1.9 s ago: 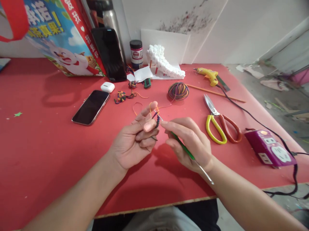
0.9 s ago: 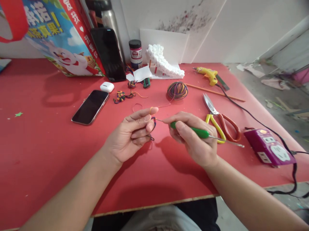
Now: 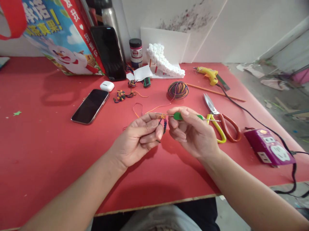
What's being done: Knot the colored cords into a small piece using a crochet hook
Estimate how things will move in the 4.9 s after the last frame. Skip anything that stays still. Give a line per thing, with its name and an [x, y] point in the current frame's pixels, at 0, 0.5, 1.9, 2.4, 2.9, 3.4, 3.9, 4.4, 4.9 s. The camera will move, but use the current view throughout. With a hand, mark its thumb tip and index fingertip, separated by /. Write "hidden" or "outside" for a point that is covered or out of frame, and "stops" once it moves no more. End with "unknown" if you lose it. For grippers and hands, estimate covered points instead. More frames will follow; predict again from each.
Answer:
green-handled crochet hook: [189, 117] [188, 120] [191, 123] [193, 124] [193, 125] [189, 132] [193, 136] [190, 139] [190, 133]
left hand: [164, 125]/[164, 119] [159, 118]/[158, 122] [162, 126]/[162, 121] [161, 122]/[167, 122] [172, 130]/[164, 127] [174, 133]/[163, 129] [166, 121]/[160, 128] [163, 122]/[163, 118] [167, 128]/[168, 121]
right hand: [180, 110]/[170, 113] [177, 114]/[167, 117] [174, 117]/[168, 112] [176, 118]/[170, 113] [175, 120]/[170, 114] [169, 124]/[160, 118] [169, 128]/[164, 126] [167, 131]/[165, 125] [167, 126]/[165, 124]

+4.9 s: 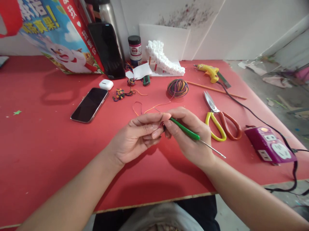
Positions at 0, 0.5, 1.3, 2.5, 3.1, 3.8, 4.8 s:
green-handled crochet hook: [188, 132] [185, 137] [180, 128] [184, 127] [189, 130] [190, 132] [184, 129]
small knotted multicolored cord piece: [164, 127] [161, 132] [144, 139] [158, 116] [159, 118] [157, 116] [155, 114]
left hand: [165, 126]/[166, 119] [156, 122]/[167, 134] [159, 125]/[150, 138] [157, 109]/[156, 110] [159, 114]/[154, 112] [155, 113]/[156, 100] [153, 114]/[152, 95]
right hand: [165, 124]/[163, 122] [165, 128]/[159, 129] [154, 119]/[147, 124] [167, 120]/[163, 113] [171, 125]/[168, 119] [171, 125]/[168, 119] [167, 126]/[165, 115]

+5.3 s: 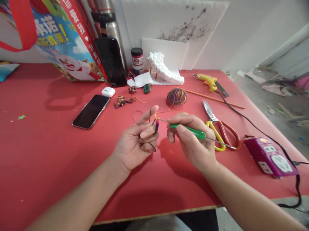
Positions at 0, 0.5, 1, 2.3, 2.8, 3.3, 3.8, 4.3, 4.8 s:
green-handled crochet hook: [192, 132] [191, 130] [194, 128] [179, 146] [178, 145] [184, 149] [177, 153] [184, 142] [192, 138]
small knotted multicolored cord piece: [157, 126] [154, 123] [153, 123] [159, 126] [160, 126] [158, 126] [162, 126] [155, 125] [150, 124]
left hand: [154, 125]/[156, 109] [149, 122]/[155, 106] [148, 122]/[152, 106] [154, 123]/[158, 103] [156, 124]/[157, 102] [154, 123]/[156, 102] [157, 126]/[157, 106] [149, 122]/[155, 104] [145, 122]/[153, 101]
right hand: [178, 126]/[171, 123] [178, 125]/[172, 119] [181, 124]/[174, 118] [166, 138]/[160, 125] [165, 136]/[159, 123] [168, 138]/[159, 124] [165, 137]/[157, 132] [169, 138]/[162, 125] [175, 134]/[164, 126]

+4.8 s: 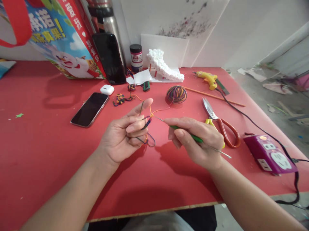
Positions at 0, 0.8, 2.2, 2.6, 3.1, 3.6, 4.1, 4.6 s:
green-handled crochet hook: [191, 135] [190, 124] [193, 130] [193, 131] [194, 129] [198, 132] [198, 138] [198, 138]
small knotted multicolored cord piece: [148, 122] [153, 131] [159, 131] [163, 131] [163, 129] [163, 131] [162, 132] [165, 126]
left hand: [144, 119]/[152, 98] [154, 128]/[164, 117] [163, 117]/[170, 122] [167, 123]/[172, 122] [162, 119]/[167, 118] [159, 118]/[157, 115] [159, 122]/[156, 122] [172, 132]/[166, 129]
right hand: [174, 132]/[163, 123] [188, 115]/[175, 122] [169, 122]/[169, 120] [165, 122]/[163, 134] [166, 121]/[165, 132] [168, 124]/[167, 134] [168, 126]/[162, 135] [171, 122]/[165, 130]

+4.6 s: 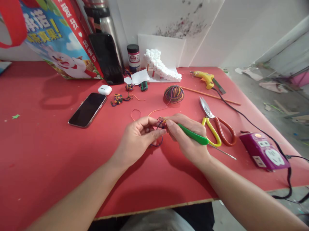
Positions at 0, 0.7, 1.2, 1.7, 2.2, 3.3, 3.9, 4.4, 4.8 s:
green-handled crochet hook: [194, 136] [194, 139] [188, 142] [191, 141] [192, 143] [181, 148] [182, 145] [182, 145] [182, 142]
small knotted multicolored cord piece: [162, 126] [163, 128] [157, 126] [161, 125] [160, 127] [157, 131] [158, 127] [157, 128] [157, 125]
left hand: [169, 131]/[163, 128] [166, 125]/[162, 131] [161, 122]/[155, 127] [166, 127]/[159, 126] [161, 123]/[154, 123] [162, 122]/[160, 126] [164, 125]/[161, 128] [163, 124]/[161, 118] [162, 124]/[158, 111]
right hand: [168, 121]/[162, 129] [167, 123]/[159, 125] [164, 125]/[155, 128] [167, 123]/[158, 123] [167, 124]/[157, 123] [161, 130]/[154, 120] [162, 128]/[156, 118] [162, 129]/[154, 118] [159, 127]/[157, 120]

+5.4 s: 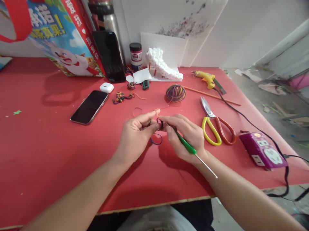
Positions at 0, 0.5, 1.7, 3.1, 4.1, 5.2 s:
green-handled crochet hook: [185, 143] [189, 136] [199, 127] [193, 134] [192, 126] [190, 139]
small knotted multicolored cord piece: [161, 124] [162, 123] [165, 136] [158, 130] [159, 129] [157, 125]
left hand: [164, 123]/[163, 110] [169, 124]/[165, 110] [168, 136]/[174, 130] [162, 128]/[167, 128] [163, 127]/[165, 126] [159, 121]/[157, 121]
right hand: [167, 129]/[159, 122] [165, 125]/[165, 127] [171, 120]/[171, 138] [166, 125]/[163, 130] [166, 124]/[172, 126] [163, 130]/[166, 133]

